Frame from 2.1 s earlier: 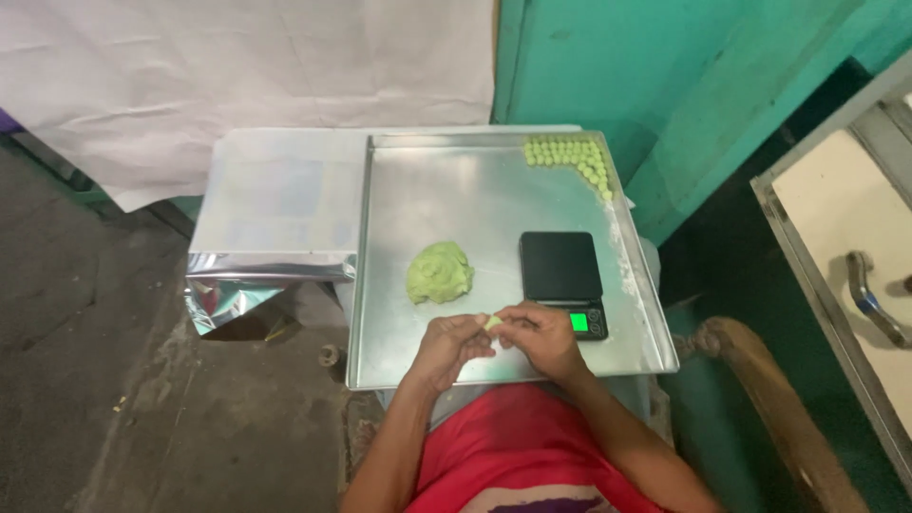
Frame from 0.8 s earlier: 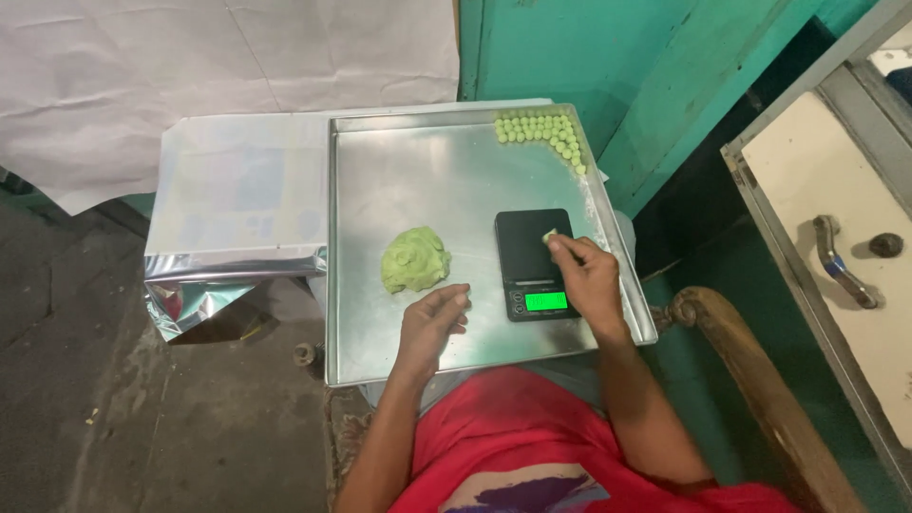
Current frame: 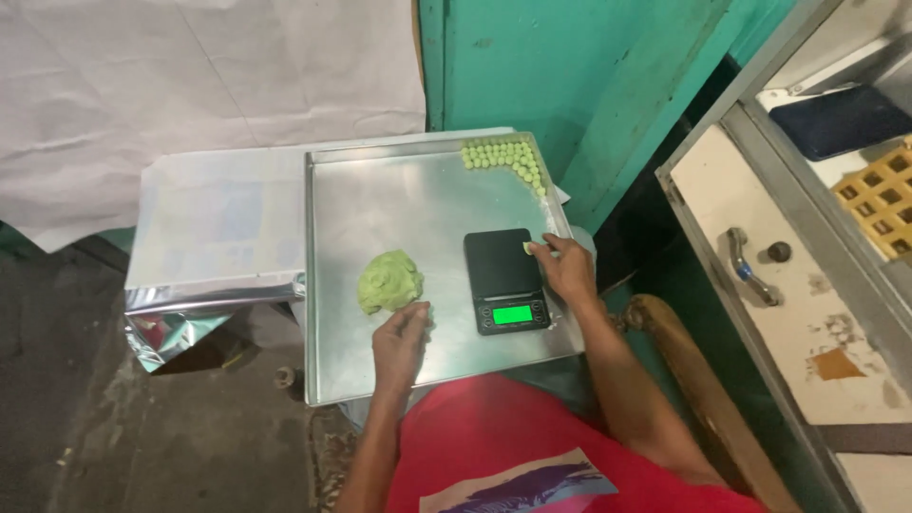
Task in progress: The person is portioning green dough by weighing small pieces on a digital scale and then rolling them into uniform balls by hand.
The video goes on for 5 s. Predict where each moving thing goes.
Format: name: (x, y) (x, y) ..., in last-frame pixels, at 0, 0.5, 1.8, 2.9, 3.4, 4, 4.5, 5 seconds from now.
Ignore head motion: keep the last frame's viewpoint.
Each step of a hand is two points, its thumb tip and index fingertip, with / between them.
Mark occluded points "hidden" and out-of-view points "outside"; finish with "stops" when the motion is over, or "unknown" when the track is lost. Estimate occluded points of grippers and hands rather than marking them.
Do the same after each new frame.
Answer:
small green dough piece: (529, 248) (512, 257) (447, 315) hidden hidden hidden hidden hidden
left hand: (423, 312)/(425, 305) (451, 313)/(446, 298) (446, 316)/(447, 309) (446, 318)/(455, 319) (402, 288)/(435, 285) (369, 297)/(420, 254) (408, 320)/(438, 324) (394, 316)/(424, 298)
right hand: (533, 241)/(546, 236) (511, 267)/(519, 253) (448, 321)/(444, 318) (444, 328)/(441, 315) (399, 314)/(393, 256) (425, 341)/(418, 254) (402, 336)/(410, 269) (387, 325)/(419, 268)

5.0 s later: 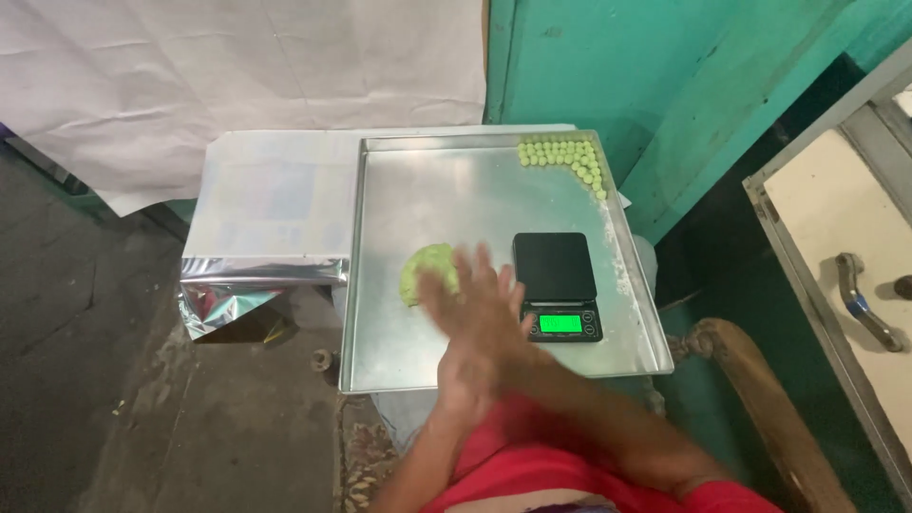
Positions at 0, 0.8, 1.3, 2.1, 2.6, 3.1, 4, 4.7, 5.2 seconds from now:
small green dough piece: hidden (454, 327) (609, 154) hidden hidden hidden hidden hidden hidden
left hand: (433, 308)/(465, 293) (406, 298)/(457, 276) (470, 335)/(467, 318) (473, 332)/(471, 321) (448, 298)/(414, 241) (442, 289)/(435, 247) (448, 305)/(440, 252) (469, 294)/(465, 273) (460, 292)/(460, 285)
right hand: (426, 317)/(463, 261) (456, 339)/(451, 320) (601, 165)/(613, 148) (582, 182)/(583, 171) (471, 244)/(475, 227) (446, 284)/(448, 269) (470, 286)/(469, 274) (474, 285)/(476, 271) (468, 292)/(470, 276)

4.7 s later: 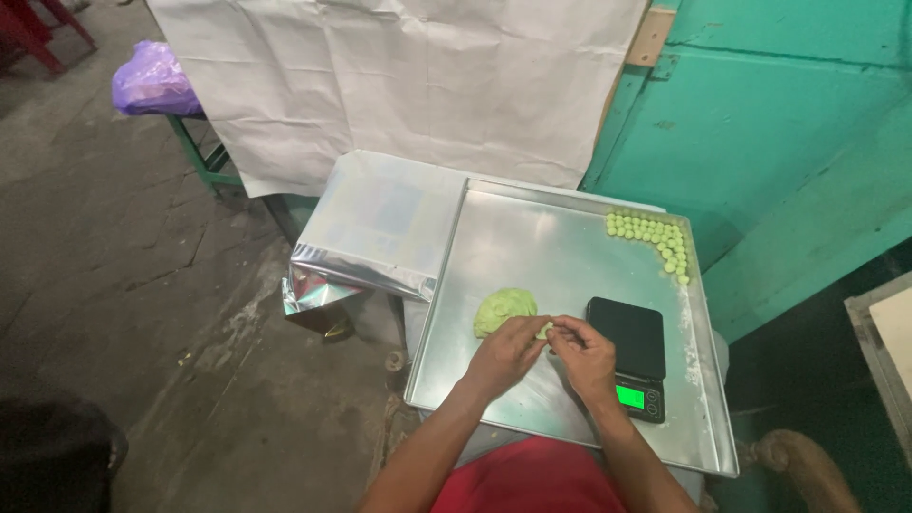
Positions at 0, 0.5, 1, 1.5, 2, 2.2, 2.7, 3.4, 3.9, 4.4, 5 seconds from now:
small green dough piece: (544, 331) (546, 330) (592, 321) (630, 338) (632, 338) (626, 339) (559, 340) (563, 335) (554, 350) (563, 342) (560, 344)
left hand: (548, 339)/(550, 318) (540, 335)/(541, 329) (512, 311)/(513, 305) (517, 313)/(516, 310) (561, 320)/(576, 309) (558, 334)/(573, 322) (554, 335)/(554, 323) (557, 342)/(558, 333) (552, 343)/(559, 349) (557, 343)/(559, 337) (557, 339)/(568, 340)
right hand: (551, 333)/(555, 320) (545, 338)/(550, 324) (594, 326)/(599, 318) (633, 340)/(639, 331) (636, 342)/(643, 335) (625, 344)/(633, 339) (563, 345)/(567, 335) (566, 343)/(566, 333) (556, 357)/(559, 337) (564, 349)/(564, 336) (560, 353)/(567, 339)

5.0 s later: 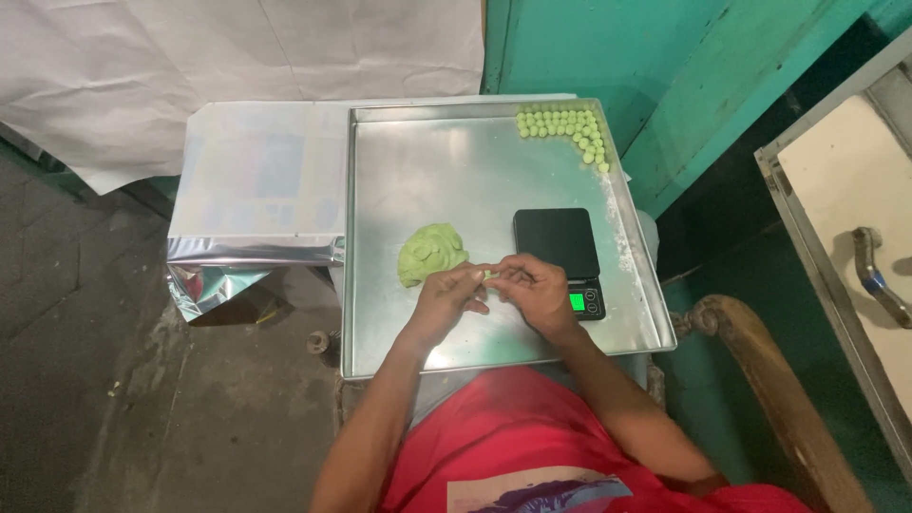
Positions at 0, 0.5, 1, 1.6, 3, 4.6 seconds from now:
left hand: (483, 272)/(495, 269) (485, 277)/(491, 262) (478, 275)/(482, 271) (482, 275)/(487, 264) (482, 269)/(491, 277) (467, 286)/(494, 254)
right hand: (491, 284)/(496, 267) (492, 277)/(490, 264) (494, 279)/(491, 272) (492, 274)/(490, 265) (491, 283)/(489, 268) (477, 316)/(482, 231)

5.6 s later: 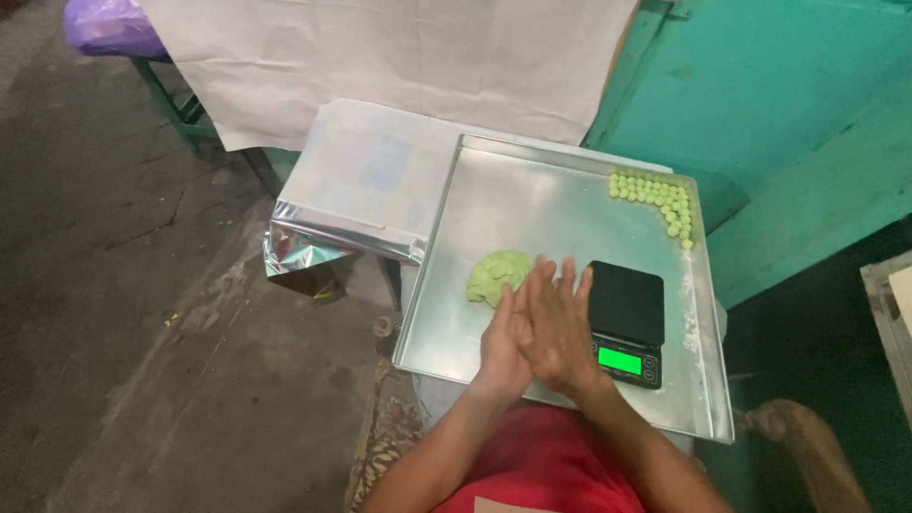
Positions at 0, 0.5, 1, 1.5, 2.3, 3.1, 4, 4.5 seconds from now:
left hand: (513, 285)/(545, 274) (535, 332)/(526, 303) (544, 343)/(535, 316) (549, 349)/(547, 347) (549, 342)/(551, 343) (550, 342)/(551, 343) (533, 293)/(520, 254) (530, 290)/(522, 260)
right hand: (519, 328)/(540, 264) (537, 354)/(535, 323) (534, 355)/(539, 340) (712, 241)/(728, 231) (686, 244)/(690, 241) (673, 232)/(673, 224) (527, 274)/(530, 260) (550, 280)/(545, 269)

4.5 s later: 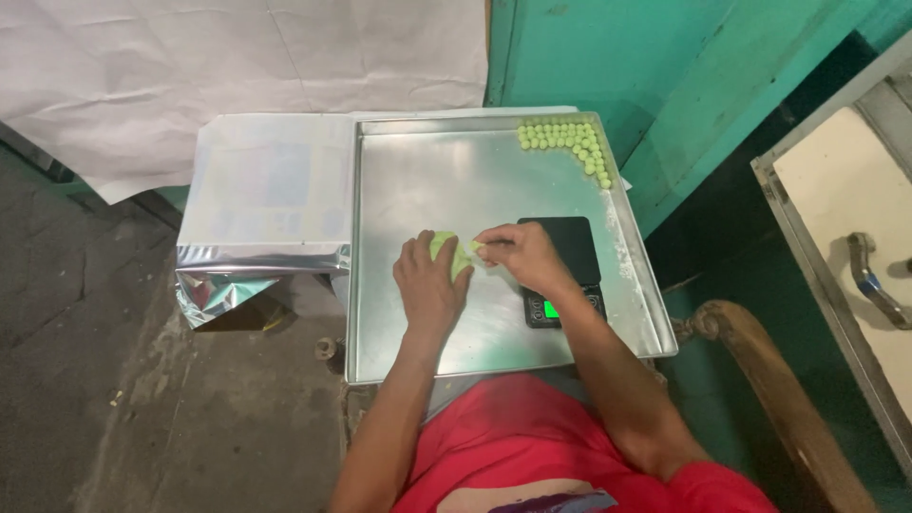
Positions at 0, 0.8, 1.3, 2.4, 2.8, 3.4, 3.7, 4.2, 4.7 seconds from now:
small green dough piece: (476, 247) (554, 259) (501, 285) (501, 284) (505, 299) (494, 288) (493, 296) (502, 285) (503, 305)
left hand: (469, 270)/(454, 242) (505, 278)/(512, 257) (494, 278)/(492, 274) (493, 289)/(496, 280) (505, 302)/(506, 276) (487, 286)/(491, 288) (486, 289)/(488, 299) (495, 291)/(496, 281) (501, 301)/(507, 290)
right hand: (483, 256)/(476, 245) (559, 262)/(557, 252) (503, 292)/(505, 279) (505, 291)/(506, 284) (515, 294)/(511, 297) (501, 297)/(502, 284) (496, 305)/(497, 287) (509, 293)/(508, 289) (510, 301)/(505, 305)

